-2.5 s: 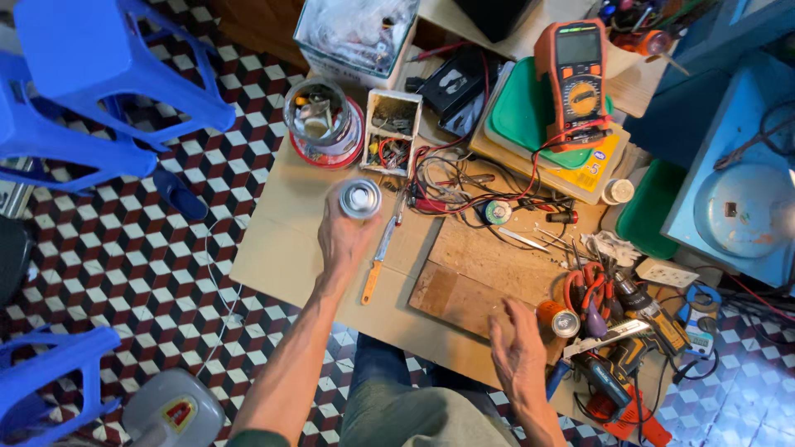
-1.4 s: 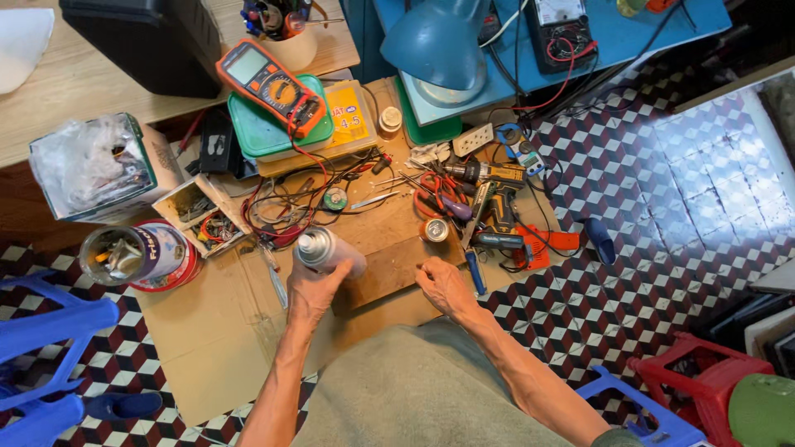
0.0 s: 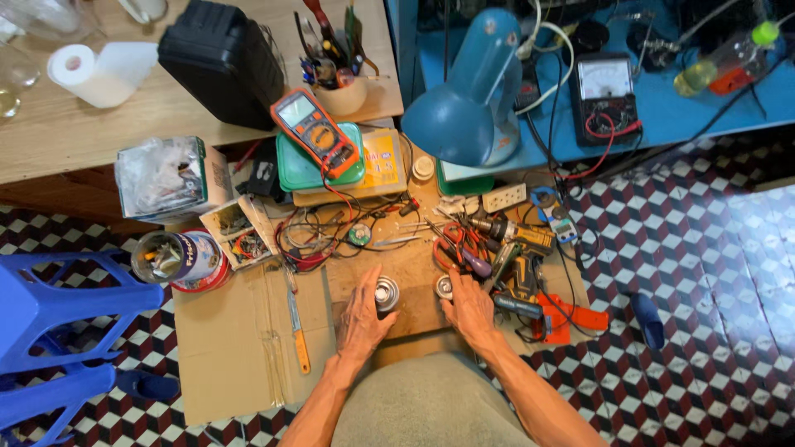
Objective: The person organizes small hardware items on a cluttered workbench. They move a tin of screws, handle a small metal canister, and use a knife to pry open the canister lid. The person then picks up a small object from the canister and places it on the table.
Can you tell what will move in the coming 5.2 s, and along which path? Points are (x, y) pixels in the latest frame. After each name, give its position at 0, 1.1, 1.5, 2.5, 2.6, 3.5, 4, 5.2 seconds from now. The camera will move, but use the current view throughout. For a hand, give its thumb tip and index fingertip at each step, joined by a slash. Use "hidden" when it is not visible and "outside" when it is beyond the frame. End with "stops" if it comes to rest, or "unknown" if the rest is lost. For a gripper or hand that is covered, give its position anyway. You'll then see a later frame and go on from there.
aerosol spray can: (384, 294) (357, 161) (347, 70) (301, 97) (301, 97) hidden hidden hidden
small orange metal canister: (445, 287) (445, 287) (445, 287) (445, 287) (445, 287) (398, 275) (373, 284) (372, 282)
round silver canister lid: (445, 287) (445, 287) (445, 287) (445, 287) (445, 287) (399, 276) (376, 287) (373, 280)
orange-handled knife: (298, 332) (298, 332) (298, 332) (288, 330) (293, 328) (356, 243) (359, 245) (414, 288)
left hand: (396, 313)/(375, 265) (325, 275)/(308, 251) (292, 300)/(282, 289) (283, 337)/(271, 338) (291, 338)/(280, 338) (361, 295)/(357, 279) (352, 264)/(347, 257) (382, 289)/(366, 269)
right hand: (444, 305)/(452, 269) (338, 186)/(375, 153) (342, 94)/(380, 70) (346, 270)/(360, 243) (344, 307)/(356, 280) (394, 286)/(391, 258) (418, 299)/(424, 288) (404, 283)/(414, 290)

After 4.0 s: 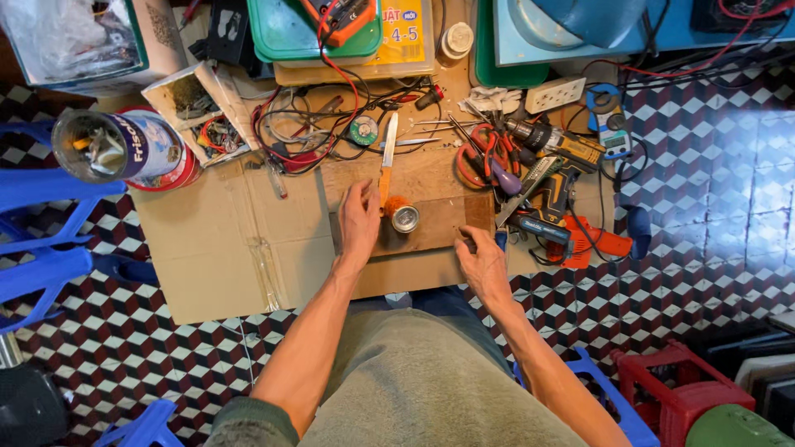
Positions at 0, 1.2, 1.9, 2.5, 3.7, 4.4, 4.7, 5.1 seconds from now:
orange-handled knife: (386, 164) (449, 223) (441, 210) (434, 217) (431, 228) (431, 237) (443, 269) (456, 242)
left hand: (376, 189)/(369, 179) (412, 222)/(394, 197) (407, 223)/(392, 198) (405, 226)/(394, 197) (405, 221)/(392, 194) (401, 230)/(396, 194) (401, 233)/(396, 199) (412, 231)/(381, 197)
right hand: (458, 241)/(464, 226) (445, 222)/(453, 229) (435, 213)/(454, 225) (425, 213)/(449, 230) (424, 216)/(431, 238) (417, 220)/(430, 242) (423, 223)/(428, 246) (444, 232)/(436, 231)

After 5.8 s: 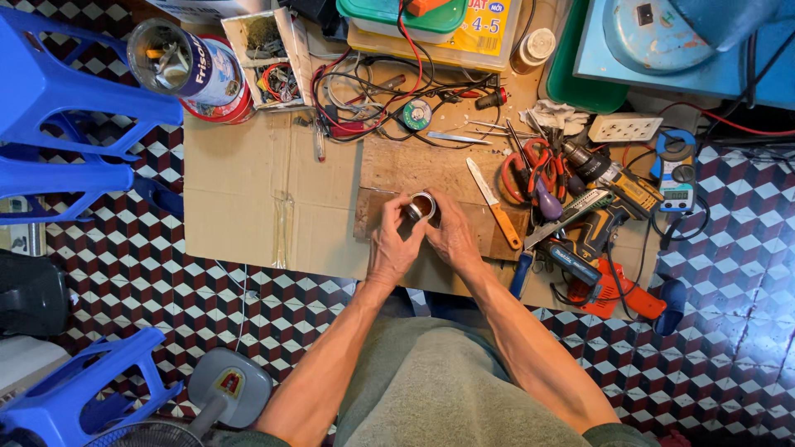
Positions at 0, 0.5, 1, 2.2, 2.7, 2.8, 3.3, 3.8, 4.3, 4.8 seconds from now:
round silver canister lid: (414, 210) (399, 203) (395, 208) (417, 205) (397, 216) (396, 213) (402, 191) (397, 141) (365, 99) (344, 99)
left hand: (423, 221)/(407, 201) (403, 212)/(398, 189) (375, 206)/(389, 191) (429, 217)/(412, 189) (412, 219)/(397, 206) (410, 217)/(403, 216) (400, 206)/(396, 197) (398, 157)/(394, 148) (373, 119)/(365, 113) (354, 119)/(355, 118)

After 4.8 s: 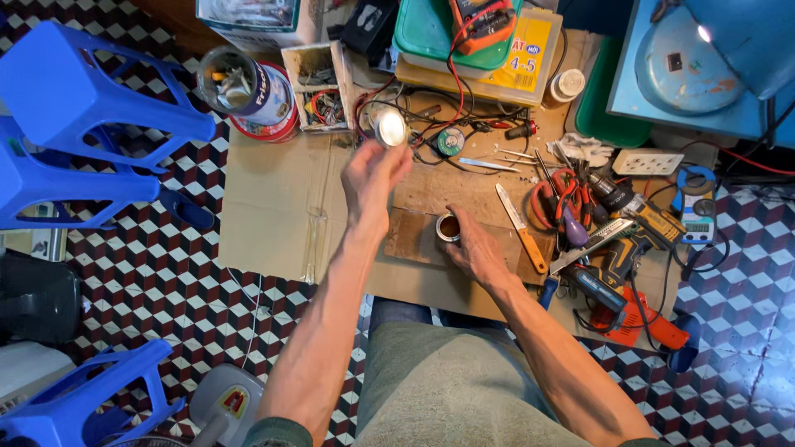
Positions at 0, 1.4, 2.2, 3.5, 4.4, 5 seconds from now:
round silver canister lid: (390, 127) (468, 215) (400, 211) (395, 190) (418, 202) (404, 214)
left hand: (399, 145)/(398, 144) (442, 217)/(458, 194) (384, 222)/(399, 200) (382, 196)/(398, 187) (417, 230)/(425, 178) (408, 229)/(420, 203)
right hand: (450, 249)/(451, 207) (490, 221)/(491, 220) (429, 215)/(420, 205) (417, 197)/(424, 198) (439, 215)/(440, 216) (417, 227)/(415, 209)

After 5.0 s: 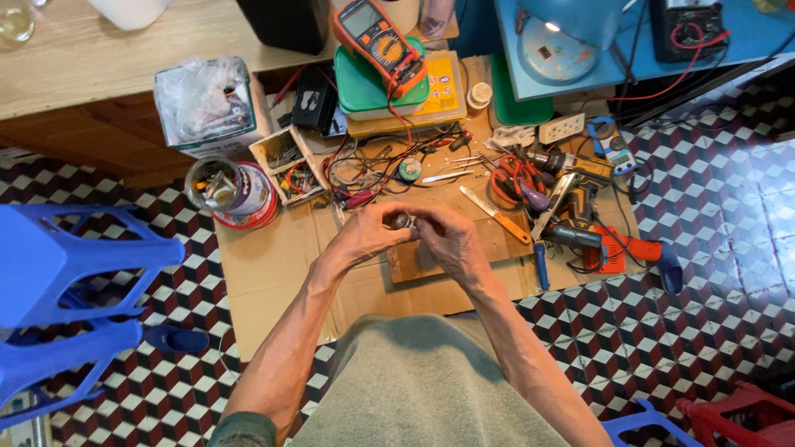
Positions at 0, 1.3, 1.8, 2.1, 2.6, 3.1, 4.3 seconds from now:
small orange metal canister: (434, 239) (434, 239) (434, 239) (434, 239) (446, 218) (481, 169) (502, 171)
left hand: (412, 230)/(413, 210) (410, 209)/(406, 183) (408, 210)/(407, 200) (423, 224)/(421, 210) (440, 201)/(438, 196) (484, 150)/(478, 146) (466, 141)/(456, 144)
right hand: (419, 223)/(412, 210) (500, 129)/(496, 129) (505, 149)/(503, 154) (450, 224)/(452, 204) (450, 218)/(459, 189) (487, 167)/(506, 134) (533, 171)/(535, 136)

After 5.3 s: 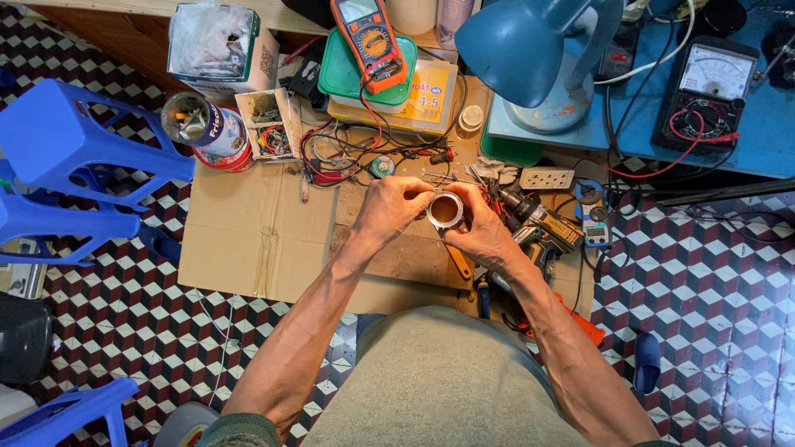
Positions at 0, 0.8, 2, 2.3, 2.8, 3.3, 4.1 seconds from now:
small orange metal canister: (445, 211) (449, 217) (430, 220) (422, 223) (418, 230) stops
left hand: (433, 193)/(433, 188) (431, 213)/(437, 200) (413, 204)/(416, 201) (406, 206)/(410, 207) (404, 213)/(411, 214) (400, 224)/(403, 217) (410, 220)/(405, 216)
right hand: (441, 230)/(446, 189) (437, 242)/(437, 205) (418, 247)/(411, 206) (409, 249)/(408, 210) (410, 259)/(414, 201) (406, 254)/(417, 201) (415, 247)/(419, 204)

